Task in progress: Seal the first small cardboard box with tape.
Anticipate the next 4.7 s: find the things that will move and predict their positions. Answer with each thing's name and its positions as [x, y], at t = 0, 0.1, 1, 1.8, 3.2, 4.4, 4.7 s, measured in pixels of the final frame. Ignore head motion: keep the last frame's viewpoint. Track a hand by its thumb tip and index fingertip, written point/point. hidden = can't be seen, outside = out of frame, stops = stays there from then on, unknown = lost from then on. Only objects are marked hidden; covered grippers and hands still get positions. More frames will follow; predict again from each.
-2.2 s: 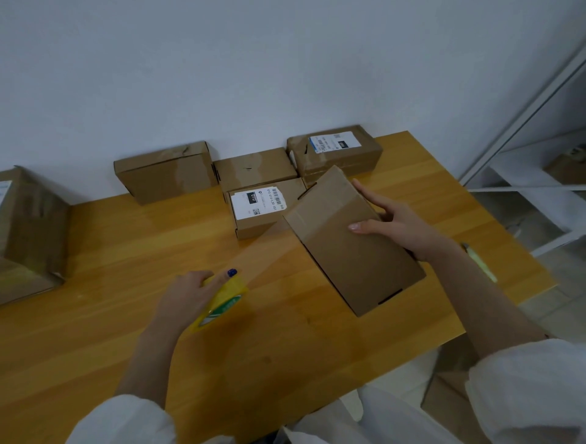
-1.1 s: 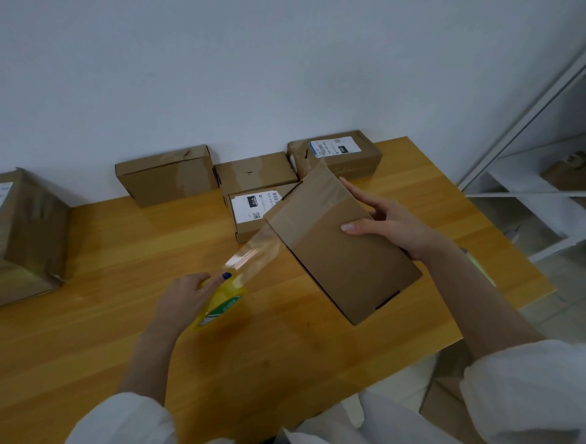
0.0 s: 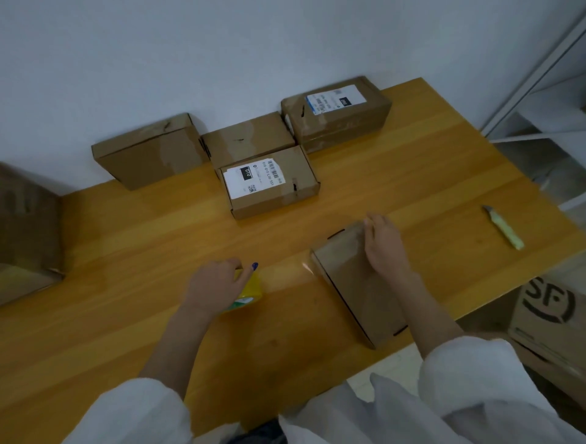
small cardboard box with shipping label: [361, 284] [360, 285] [357, 285] [355, 288] [366, 281] [373, 286] [372, 286]
yellow roll of packing tape: [238, 289] [240, 287] [232, 290] [234, 289] [261, 282] [280, 277] [281, 275]
left hand: [250, 259]/[238, 265] [251, 260]/[237, 267] [238, 267]/[229, 275] [235, 263]/[228, 271] [268, 249]/[260, 259] [287, 246]/[278, 258] [289, 245]/[278, 254]
right hand: [366, 222]/[368, 216] [359, 225]/[362, 216] [302, 219]/[315, 214] [315, 216]/[321, 215] [344, 251]/[346, 220] [370, 247]/[358, 237] [374, 231]/[366, 229]

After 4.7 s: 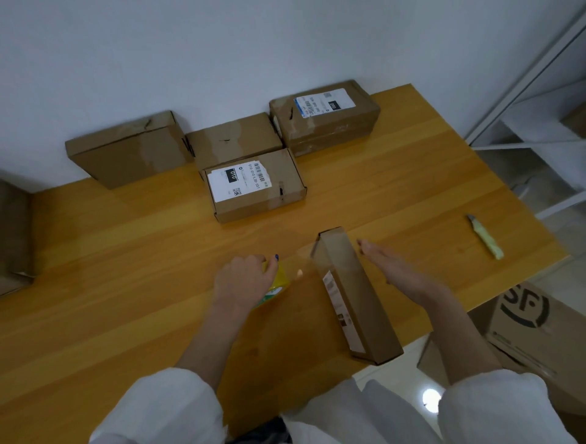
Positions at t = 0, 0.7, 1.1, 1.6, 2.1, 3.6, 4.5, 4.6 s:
small cardboard box with shipping label: [355, 296] [353, 298] [346, 301] [350, 300] [322, 271] [354, 238] [348, 244] [348, 244]
yellow roll of packing tape: [264, 282] [261, 282] [259, 282] [260, 285] [252, 286] [212, 327] [220, 311] [219, 310]
left hand: [273, 252]/[262, 260] [268, 252]/[258, 262] [266, 253]/[258, 262] [265, 255]/[257, 263] [258, 262]/[240, 283] [237, 296]/[215, 291] [228, 276]/[223, 284] [227, 276]/[223, 286]
right hand: [359, 241]/[352, 237] [320, 206]/[327, 231] [317, 198]/[321, 221] [321, 292]/[349, 234] [307, 256]/[323, 211] [338, 231]/[347, 184] [333, 237]/[342, 179] [333, 237]/[340, 177]

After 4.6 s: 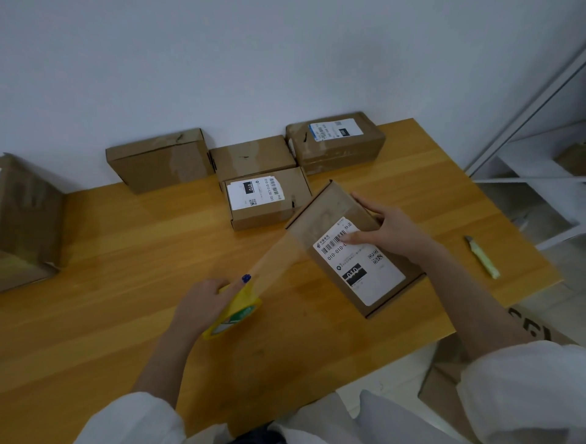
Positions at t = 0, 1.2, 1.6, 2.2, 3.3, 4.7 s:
small cardboard box with shipping label: [355, 248] [348, 296] [346, 303] [342, 299] [347, 302] [341, 301]
yellow roll of packing tape: [231, 308] [225, 296] [231, 292] [227, 294] [227, 294] [251, 292]
left hand: [243, 274]/[237, 286] [253, 264]/[230, 277] [251, 255]/[235, 264] [342, 328]/[318, 309] [318, 289]/[322, 269] [270, 267]/[253, 260]
right hand: [342, 241]/[350, 191] [343, 283]/[360, 275] [336, 233]/[347, 229] [305, 232]/[319, 229] [319, 268]/[345, 249] [330, 283]/[333, 264]

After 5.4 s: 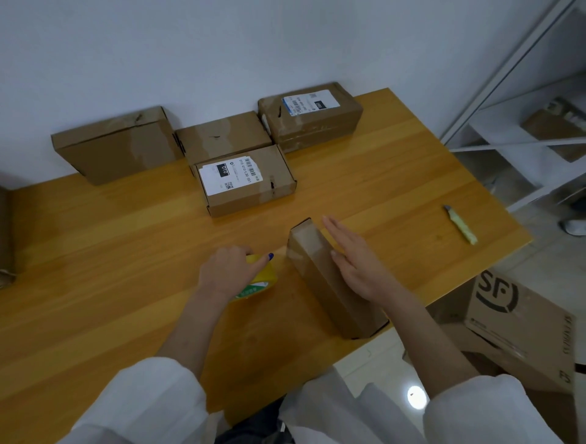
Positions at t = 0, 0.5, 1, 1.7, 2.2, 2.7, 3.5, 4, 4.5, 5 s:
small cardboard box with shipping label: [336, 279] [330, 280] [336, 253] [353, 226] [355, 220] [358, 219] [338, 269] [385, 220] [392, 218] [392, 214]
yellow roll of packing tape: [250, 277] [246, 279] [266, 276] [251, 273] [188, 315] [173, 315] [138, 316] [128, 274] [147, 265] [155, 255]
left hand: [267, 249]/[250, 246] [259, 253]/[245, 255] [273, 265]/[267, 281] [255, 243]/[248, 264] [228, 278]/[189, 293] [187, 271]/[162, 279] [150, 277]/[127, 280] [142, 229]/[125, 238] [163, 230]/[149, 232] [170, 228]/[159, 243]
right hand: [328, 247]/[322, 214] [307, 262]/[301, 223] [323, 245]/[318, 203] [344, 214]/[344, 174] [344, 211]/[344, 171] [346, 209]/[348, 168] [330, 252]/[335, 211] [366, 215]/[359, 177] [379, 207]/[359, 168] [378, 208]/[366, 166]

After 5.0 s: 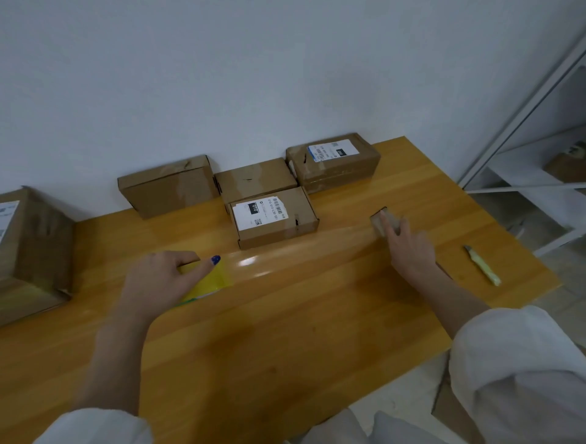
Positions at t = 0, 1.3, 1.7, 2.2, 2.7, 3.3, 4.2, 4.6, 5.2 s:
small cardboard box with shipping label: [409, 253] [389, 249] [391, 261] [371, 259] [368, 252] [367, 276] [361, 314] stops
yellow roll of packing tape: [197, 281] [169, 303] [174, 308] [172, 313] [172, 303] [178, 307] [190, 333] stops
left hand: [212, 258]/[200, 271] [184, 269]/[171, 281] [185, 273]/[175, 293] [181, 276]/[173, 296] [180, 268]/[171, 280] [187, 275]/[177, 287] [212, 299]/[192, 301] [204, 298]/[188, 301] [208, 297]/[194, 303]
right hand: [396, 246]/[383, 208] [372, 244]/[368, 207] [374, 248]/[363, 211] [359, 240]/[374, 193] [362, 231]/[373, 181] [369, 254]/[362, 230] [308, 256]/[322, 235] [321, 245]/[331, 243] [342, 237]/[340, 235]

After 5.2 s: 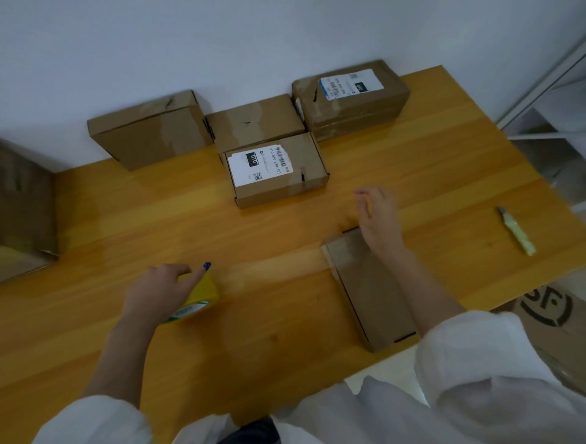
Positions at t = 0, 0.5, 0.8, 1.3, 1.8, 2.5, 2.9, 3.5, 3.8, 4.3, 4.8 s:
small cardboard box with shipping label: [374, 287] [364, 284] [364, 283] [372, 287] [366, 289] [354, 254] [359, 250] [363, 248] [363, 247] [367, 249] [370, 250]
yellow roll of packing tape: [188, 298] [188, 300] [205, 296] [213, 294] [194, 298] [182, 266] [202, 282] [208, 278] [210, 276] [212, 277] [237, 267]
left hand: [202, 263]/[188, 267] [202, 265]/[191, 268] [214, 263]/[204, 263] [223, 260]/[211, 260] [203, 254]/[198, 283] [187, 224]/[182, 254] [207, 241]/[202, 266] [214, 239]/[202, 264] [216, 238]/[204, 261] [222, 238]/[202, 267] [244, 232]/[223, 258]
right hand: [357, 197]/[355, 193] [333, 275]/[356, 216] [343, 268]/[359, 227] [362, 262]/[355, 245] [359, 263]/[358, 228] [333, 242]/[348, 202] [338, 237]/[349, 189] [340, 231]/[338, 191] [338, 231]/[339, 189] [339, 229]/[323, 200] [353, 229]/[369, 181]

